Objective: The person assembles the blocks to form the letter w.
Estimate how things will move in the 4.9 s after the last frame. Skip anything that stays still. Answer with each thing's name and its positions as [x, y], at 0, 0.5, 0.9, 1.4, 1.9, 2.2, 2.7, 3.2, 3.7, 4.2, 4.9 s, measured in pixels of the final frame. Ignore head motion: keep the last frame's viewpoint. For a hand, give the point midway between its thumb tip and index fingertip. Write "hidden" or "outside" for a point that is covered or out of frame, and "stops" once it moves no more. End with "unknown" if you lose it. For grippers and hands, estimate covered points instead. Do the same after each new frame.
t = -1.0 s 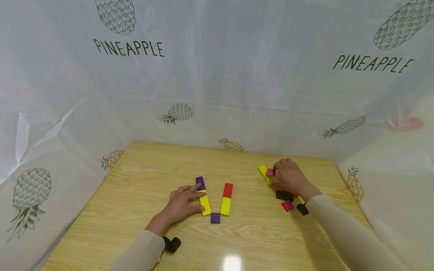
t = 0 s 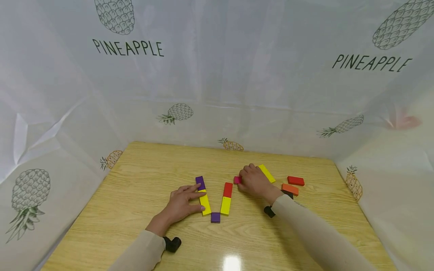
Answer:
right hand: [242, 183] [241, 183] [240, 183] [240, 183] [240, 184] [239, 184] [240, 183] [240, 183] [240, 183] [240, 183] [250, 179]

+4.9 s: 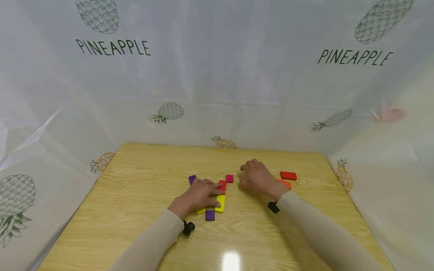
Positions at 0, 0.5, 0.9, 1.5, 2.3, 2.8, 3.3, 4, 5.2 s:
black rectangular block: [278, 189] [278, 189] [278, 189] [275, 189] [267, 188] [258, 188] [241, 189] [238, 189] [237, 189]
right hand: [243, 177] [266, 179] [279, 185] [274, 192] [271, 192] [262, 193] [244, 192] [240, 192] [239, 191]

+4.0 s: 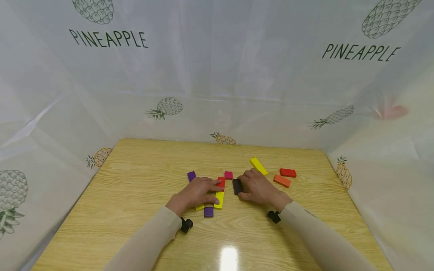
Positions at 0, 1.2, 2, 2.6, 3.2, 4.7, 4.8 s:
orange rectangular block: [282, 181] [282, 181] [282, 181] [282, 181] [283, 182] [272, 181] [269, 182]
right hand: [240, 189] [239, 189] [251, 184] [279, 179] [289, 187] [275, 183] [272, 186]

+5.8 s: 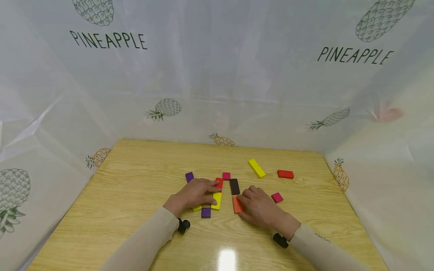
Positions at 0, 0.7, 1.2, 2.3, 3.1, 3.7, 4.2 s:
left hand: [220, 198] [220, 198] [220, 198] [221, 197] [240, 201] stops
right hand: [239, 209] [239, 208] [239, 208] [239, 208] [261, 201] [278, 203] [280, 201]

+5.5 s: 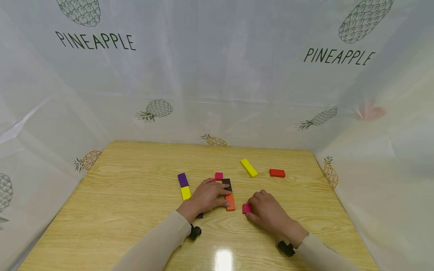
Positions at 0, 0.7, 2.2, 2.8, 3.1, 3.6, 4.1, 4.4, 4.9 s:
small pink square block: [247, 209] [239, 214] stops
right hand: [250, 213] [242, 218] [242, 217] [241, 218] [241, 218] [250, 188] [255, 181] [257, 184] [253, 192]

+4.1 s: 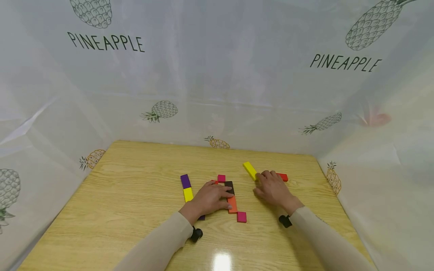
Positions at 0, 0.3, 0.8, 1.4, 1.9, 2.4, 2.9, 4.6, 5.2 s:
long yellow block: [252, 171] [253, 172] [253, 179] [252, 178] [252, 180] [255, 185] [254, 196] [251, 201] [251, 201]
right hand: [258, 184] [260, 187] [256, 195] [256, 180] [255, 182] [258, 188] [256, 200] [254, 204] [254, 205]

